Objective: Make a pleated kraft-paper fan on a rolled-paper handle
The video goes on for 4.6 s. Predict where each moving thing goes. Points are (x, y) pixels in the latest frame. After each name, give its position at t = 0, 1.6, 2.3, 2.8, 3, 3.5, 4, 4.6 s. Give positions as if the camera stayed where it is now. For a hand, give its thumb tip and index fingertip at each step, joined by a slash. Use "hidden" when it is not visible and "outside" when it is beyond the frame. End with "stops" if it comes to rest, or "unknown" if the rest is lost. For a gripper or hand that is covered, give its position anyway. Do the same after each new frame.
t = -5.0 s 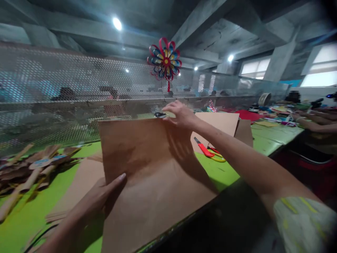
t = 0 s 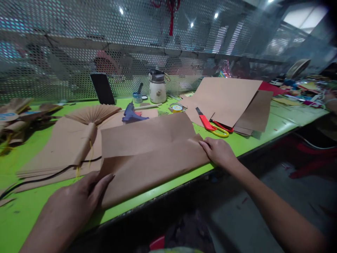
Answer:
brown kraft paper sheet: (153, 156) (158, 155) (157, 152) (157, 155) (158, 155) (150, 152) stops
left hand: (107, 177)/(105, 179) (103, 189)/(108, 180) (172, 203)/(165, 169) (170, 204)/(165, 171) (168, 203)/(165, 171) (165, 195)/(163, 168) (165, 192)/(166, 168) (166, 195)/(164, 169)

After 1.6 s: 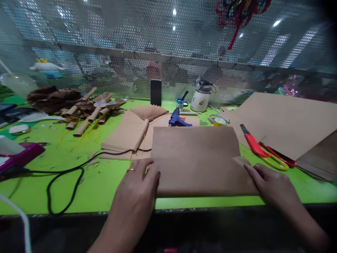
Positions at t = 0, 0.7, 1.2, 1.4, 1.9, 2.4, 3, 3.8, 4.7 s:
brown kraft paper sheet: (197, 162) (194, 158) (195, 161) (195, 162) (189, 157) stops
left hand: (156, 176)/(158, 170) (214, 219)/(207, 180) (206, 218)/(204, 181) (203, 216)/(203, 181) (201, 206)/(203, 178) (201, 203)/(206, 178) (203, 206)/(203, 179) (217, 210)/(221, 181) (212, 207)/(218, 181)
right hand: (246, 167)/(252, 175) (247, 167)/(252, 175) (251, 169)/(251, 174) (253, 171)/(252, 172) (250, 166)/(245, 169) (246, 164)/(245, 165) stops

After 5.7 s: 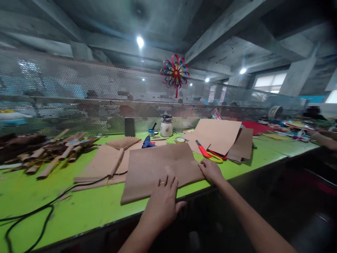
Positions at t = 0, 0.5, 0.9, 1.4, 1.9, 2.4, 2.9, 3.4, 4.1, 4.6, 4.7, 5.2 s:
brown kraft paper sheet: (161, 166) (162, 167) (163, 167) (163, 167) (161, 166) (161, 166) (161, 166) (161, 168) stops
left hand: (183, 202)/(178, 180) (184, 202)/(179, 180) (185, 204)/(183, 181) (185, 204)/(183, 180) (184, 202)/(182, 180) (184, 197)/(179, 179) (182, 200)/(179, 180) (133, 196)/(127, 186) (119, 193)/(125, 188) (125, 189)/(128, 184) (141, 189)/(144, 184) (175, 214)/(175, 187)
right hand: (200, 163)/(201, 166) (200, 163)/(201, 166) (200, 164)/(201, 167) (200, 165)/(201, 163) (201, 166)/(198, 164) (200, 167)/(198, 166) (200, 168)/(197, 168) (200, 168)/(197, 168) (200, 170)/(196, 170) stops

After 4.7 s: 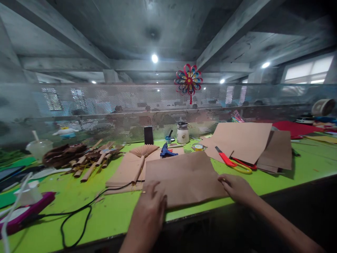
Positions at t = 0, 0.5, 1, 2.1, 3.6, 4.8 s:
brown kraft paper sheet: (183, 181) (182, 178) (179, 176) (178, 173) (181, 181) (176, 181)
left hand: (162, 196)/(165, 191) (199, 229)/(197, 198) (199, 213)/(188, 202) unknown
right hand: (224, 182)/(219, 181) (223, 182)/(218, 182) (201, 150)/(200, 152) (187, 183)/(186, 188) (223, 185)/(221, 179) (222, 175)/(217, 176)

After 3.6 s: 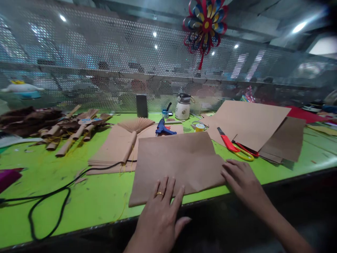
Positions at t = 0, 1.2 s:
right hand: (224, 174)/(222, 167) (222, 161)/(216, 160)

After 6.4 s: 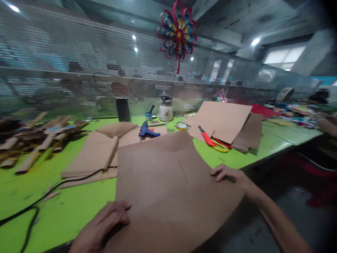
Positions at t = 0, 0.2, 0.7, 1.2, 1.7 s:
left hand: (128, 229)/(125, 225) (127, 234)/(126, 231) (127, 226)/(124, 236) (125, 225)/(124, 235) (126, 233)/(126, 233)

